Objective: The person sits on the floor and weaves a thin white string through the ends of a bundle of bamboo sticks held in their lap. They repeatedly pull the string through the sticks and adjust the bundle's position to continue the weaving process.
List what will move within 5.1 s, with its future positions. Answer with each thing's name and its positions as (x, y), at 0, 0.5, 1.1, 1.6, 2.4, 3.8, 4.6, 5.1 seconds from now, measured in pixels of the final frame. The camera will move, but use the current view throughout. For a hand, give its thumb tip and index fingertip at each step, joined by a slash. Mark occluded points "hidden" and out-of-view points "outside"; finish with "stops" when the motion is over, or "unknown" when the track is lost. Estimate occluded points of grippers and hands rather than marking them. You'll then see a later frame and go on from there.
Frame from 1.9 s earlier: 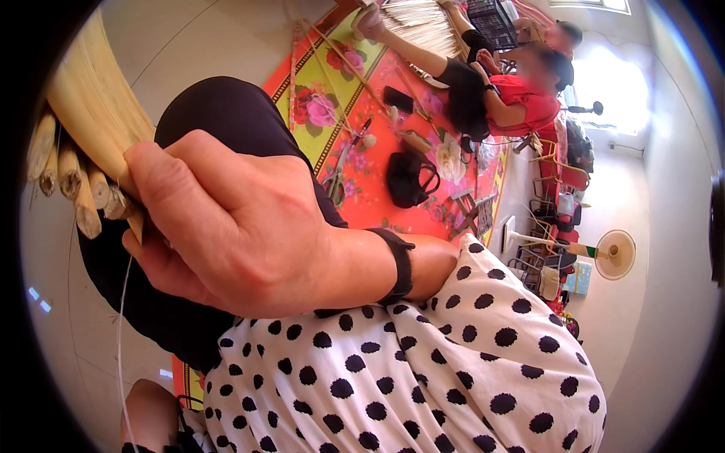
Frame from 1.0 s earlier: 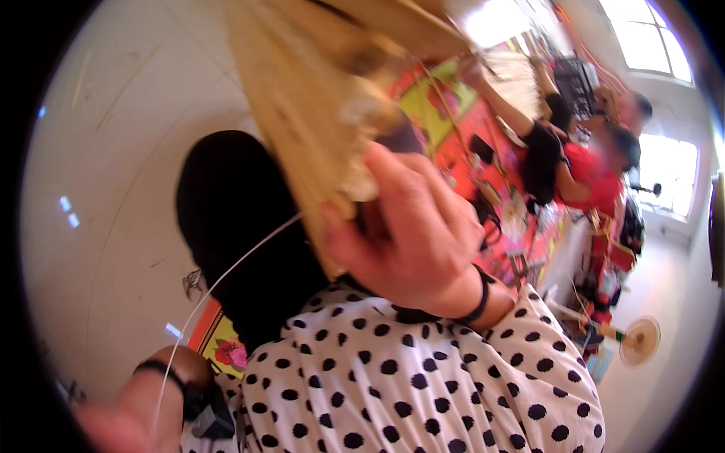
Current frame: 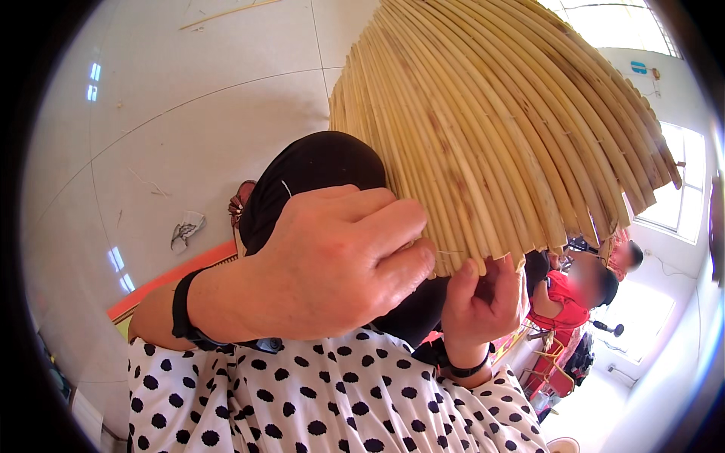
bamboo stick panel: (487, 136) (488, 136) (477, 137) (429, 73) (463, 70) (474, 75) (500, 122) (390, 131)
needle with white string: (442, 251) (444, 250) (423, 241) (354, 224) hidden hidden hidden hidden
left hand: (398, 263)/(419, 247) (396, 264)/(416, 247) (386, 237)/(407, 233) (334, 229)/(348, 221) (330, 218)/(349, 218) (381, 217)/(388, 174) (485, 158)/(516, 151) outside
right hand: (460, 259)/(490, 239) (460, 255)/(484, 245) (429, 250)/(470, 226) (380, 269)/(431, 232) (389, 267)/(438, 223) (384, 259)/(426, 209) (385, 252)/(413, 220) (328, 268)/(289, 216)

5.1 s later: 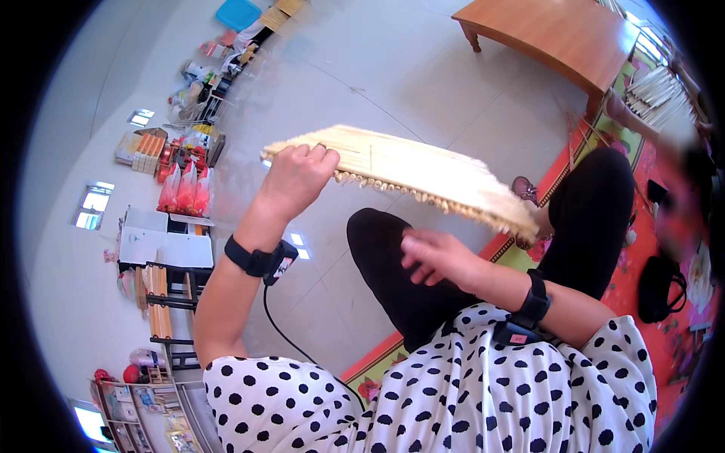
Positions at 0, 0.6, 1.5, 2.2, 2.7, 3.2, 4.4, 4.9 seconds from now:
bamboo stick panel: (408, 172) (465, 117) (421, 131) (426, 158) (441, 156) (449, 159) (459, 150) (449, 159)
left hand: (323, 166)/(325, 162) (442, 239)/(429, 200) (451, 155)/(434, 163) (476, 261)/(466, 207) (417, 116)/(418, 134) (434, 129)/(447, 142) (449, 152)/(458, 131) (433, 129)/(432, 146)
right hand: (407, 244)/(407, 238) (459, 100)/(467, 111) (437, 213)/(444, 165) (507, 185)/(493, 173) (446, 117)/(474, 136) (471, 144)/(482, 148) (489, 128)/(498, 137) (474, 144)/(497, 143)

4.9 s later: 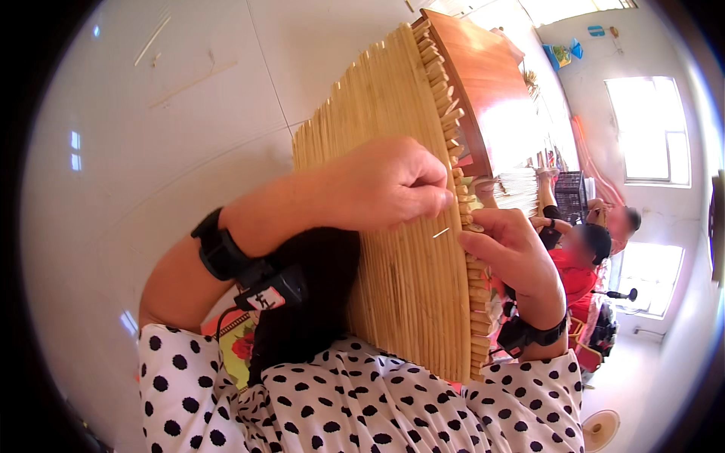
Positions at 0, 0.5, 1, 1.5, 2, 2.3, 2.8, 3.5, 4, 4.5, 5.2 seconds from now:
bamboo stick panel: (397, 215) (393, 201) (398, 209) (403, 220) (408, 216) (390, 209) (391, 184) (399, 219) (409, 219) (404, 215) (392, 217)
needle with white string: (441, 232) (423, 215) (398, 191) (435, 239) (337, 217) (319, 210) (282, 238) (379, 203) (407, 257) (385, 237) (375, 243)
left hand: (440, 199)/(418, 213) (409, 232)/(394, 221) (319, 188)/(327, 188) (441, 232)/(429, 225) (267, 201)/(256, 212) (187, 160)/(172, 193) (168, 138)/(140, 158) (276, 144)/(320, 152) (353, 170)/(370, 213) (333, 155)/(338, 202) (326, 227)/(327, 223)
right hand: (458, 237)/(481, 253) (427, 247)/(447, 253) (439, 241)/(460, 252) (431, 242)/(445, 249) (424, 260)/(427, 252) (389, 268)/(402, 243) (384, 290)/(400, 259) (419, 257)/(442, 264) (443, 252)/(463, 269) (436, 247)/(452, 261) (433, 264)/(442, 273)

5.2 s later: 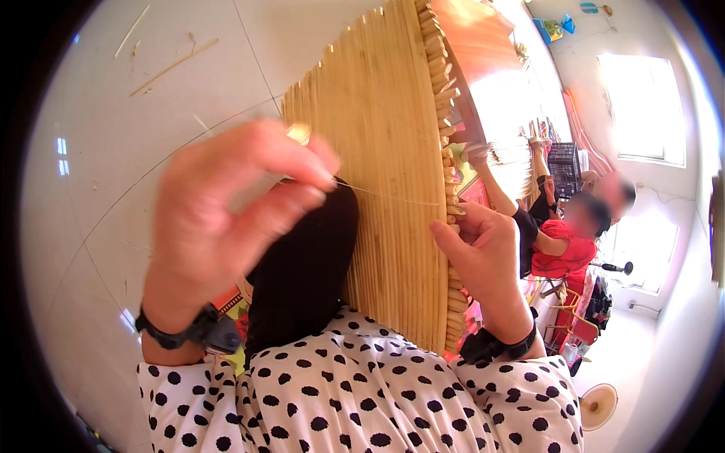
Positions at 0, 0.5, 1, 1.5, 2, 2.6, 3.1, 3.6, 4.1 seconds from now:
bamboo stick panel: (385, 176) (381, 165) (377, 165) (378, 164) (379, 164) (379, 165) (377, 162) (376, 171) (382, 187)
needle with white string: (368, 191) (420, 210) (431, 210) (434, 210) (435, 210) (311, 197) (406, 212) (356, 214) (327, 213)
left hand: (309, 174)/(310, 168) (384, 228)/(379, 224) (403, 220)/(402, 214) (406, 226)/(393, 224) (401, 222)/(407, 212) (418, 225)/(405, 222) (377, 217)/(382, 213) (325, 228)/(332, 222) (299, 230)/(318, 227)
right hand: (433, 225)/(442, 234) (435, 231)/(438, 223) (438, 232)/(440, 221) (439, 233)/(441, 222) (436, 232)/(440, 220) (435, 233)/(441, 228) (411, 234)/(430, 235) (391, 238)/(404, 242) (385, 259)/(388, 231)

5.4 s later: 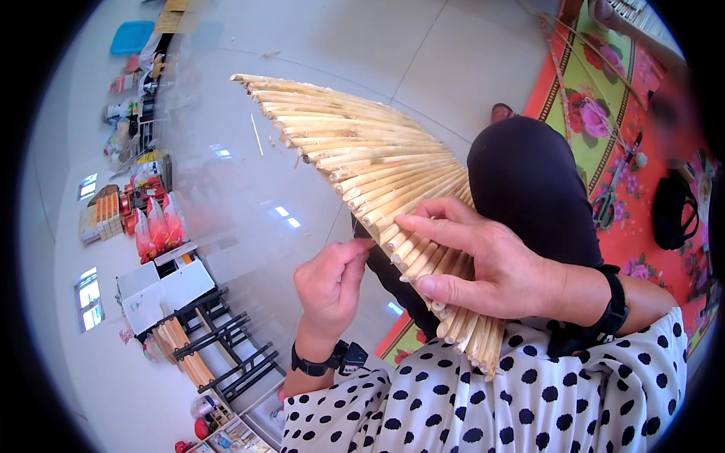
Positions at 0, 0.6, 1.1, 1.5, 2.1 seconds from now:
needle with white string: (372, 241) (364, 239) (365, 240) (367, 240) (392, 234)
left hand: (359, 252)/(364, 245) (365, 251)/(366, 247) (364, 246)/(355, 243) (366, 245)/(356, 252) (376, 236)/(366, 210)
right hand: (421, 294)/(407, 222) (421, 300)/(405, 226) (421, 299)/(405, 224) (425, 300)/(406, 226) (436, 295)/(424, 205)

